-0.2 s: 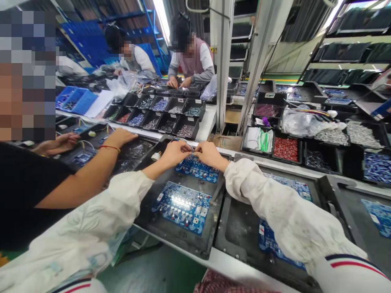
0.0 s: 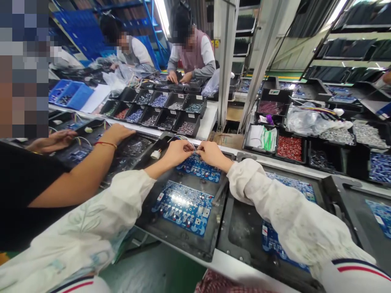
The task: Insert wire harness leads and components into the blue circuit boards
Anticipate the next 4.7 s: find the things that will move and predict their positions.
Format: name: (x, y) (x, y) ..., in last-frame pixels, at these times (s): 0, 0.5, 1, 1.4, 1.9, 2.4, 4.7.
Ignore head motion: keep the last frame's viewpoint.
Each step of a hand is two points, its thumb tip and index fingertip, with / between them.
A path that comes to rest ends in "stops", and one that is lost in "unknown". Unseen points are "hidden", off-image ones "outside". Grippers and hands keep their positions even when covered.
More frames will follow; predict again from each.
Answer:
small maroon components with thin leads: (195, 149) (195, 150) (173, 168) (165, 181) (180, 186) (180, 186) hidden
left hand: (193, 153)/(194, 151) (193, 154)/(196, 151) (171, 171)/(176, 170) (161, 180)/(164, 182) (175, 188)/(178, 186) (176, 188)/(177, 187) outside
right hand: (197, 152)/(197, 153) (198, 153)/(197, 154) (196, 155)/(196, 156) (197, 155)/(197, 156) (180, 194)/(182, 194) (183, 191)/(183, 191) (286, 194)/(281, 189)

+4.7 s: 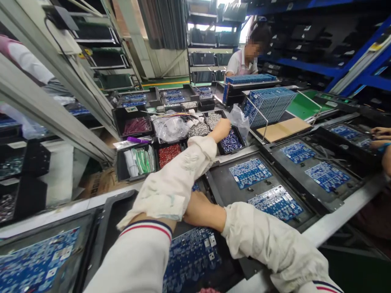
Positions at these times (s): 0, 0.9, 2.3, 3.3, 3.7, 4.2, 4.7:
small blue components: hidden (149, 230) (160, 229) (163, 248) (165, 248) (166, 251) outside
left hand: (230, 126)/(230, 128) (148, 234)/(154, 234) (165, 231)/(166, 229) (169, 246)/(168, 249) (171, 254)/(171, 244) (170, 253)/(170, 261) outside
right hand: (175, 214)/(174, 208) (159, 213)/(161, 213) (182, 210)/(186, 210) (194, 202)/(202, 200) (192, 203)/(200, 200) (174, 244)/(178, 235) (183, 283)/(177, 288)

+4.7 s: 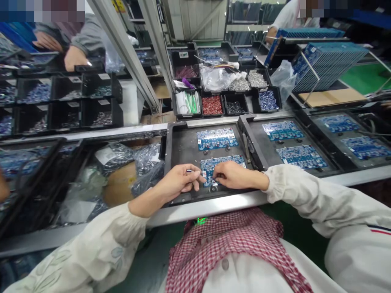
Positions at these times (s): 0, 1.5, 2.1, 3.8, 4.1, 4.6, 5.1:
multicolor wire harness with white connector: hidden hidden hidden hidden hidden (237, 71) outside
left hand: (205, 173)/(201, 175) (202, 170)/(203, 164) (199, 174)/(194, 176) (244, 77)/(246, 74) (186, 72)/(182, 69) (233, 65)/(233, 69) (211, 16)/(209, 8)
right hand: (219, 179)/(214, 182) (209, 181)/(212, 180) (204, 182)/(208, 180) (208, 182)/(211, 178) (211, 170)/(213, 174) (206, 178)/(210, 181) (232, 166)/(225, 167)

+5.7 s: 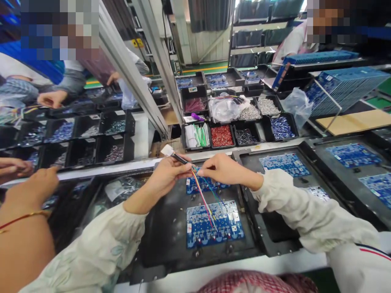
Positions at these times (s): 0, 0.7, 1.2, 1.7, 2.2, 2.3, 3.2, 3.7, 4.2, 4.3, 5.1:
multicolor wire harness with white connector: (191, 169) (171, 177) (164, 173) (163, 174) (165, 168) (165, 168) (162, 168) (156, 168) stops
left hand: (194, 166)/(189, 161) (171, 175)/(168, 173) (162, 170)/(158, 169) (163, 170)/(158, 170) (168, 165)/(166, 166) (167, 165)/(164, 165) (165, 165)/(161, 166) (159, 165)/(156, 166) stops
right hand: (199, 174)/(204, 181) (194, 178)/(196, 182) (188, 171)/(188, 171) (187, 173)/(189, 173) (188, 172)/(192, 179) (189, 183)/(195, 186) (186, 176)/(190, 176) (187, 171)/(189, 173) (192, 168)/(193, 168) (193, 168)/(193, 168) (174, 173)/(175, 174)

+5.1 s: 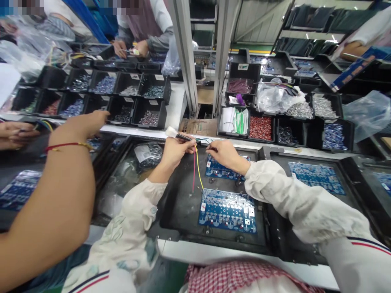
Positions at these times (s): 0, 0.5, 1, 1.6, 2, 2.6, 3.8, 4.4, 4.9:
small maroon components with thin leads: hidden hidden hidden hidden hidden hidden hidden (246, 89) (204, 145)
left hand: (198, 141)/(193, 140) (199, 143)/(196, 143) (198, 141)/(194, 141) (199, 142)/(195, 142) (200, 144)/(196, 143) (195, 147)/(196, 147) (241, 82)/(241, 80) (246, 90)/(246, 86) (208, 153)/(208, 143)
right hand: (206, 151)/(206, 152) (209, 151)/(208, 152) (208, 156)/(208, 157) (208, 160)/(212, 162) (206, 155)/(209, 156) (206, 155)/(208, 155) (254, 217)/(255, 226) (257, 215)/(257, 222) (220, 154)/(221, 156)

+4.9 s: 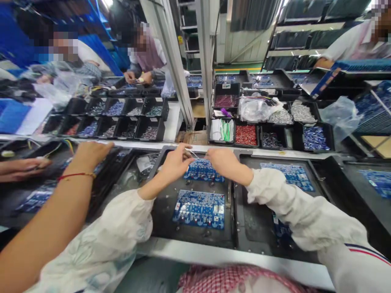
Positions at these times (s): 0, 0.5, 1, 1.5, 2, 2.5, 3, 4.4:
small maroon components with thin leads: (192, 152) (196, 154) (197, 156) (197, 157) (197, 158) (197, 158) (197, 158) (190, 187)
left hand: (195, 159)/(196, 150) (191, 156)/(194, 156) (194, 157)/(196, 156) (196, 160)/(198, 158) (195, 160)/(198, 159) (196, 160)/(198, 159) (197, 161)/(198, 159) (180, 188)/(187, 188)
right hand: (207, 159)/(208, 161) (201, 161)/(205, 161) (199, 162)/(200, 164) (199, 160)/(199, 161) (199, 160)/(199, 161) (199, 161)/(200, 161) (200, 161)/(200, 161) (195, 191)/(198, 188)

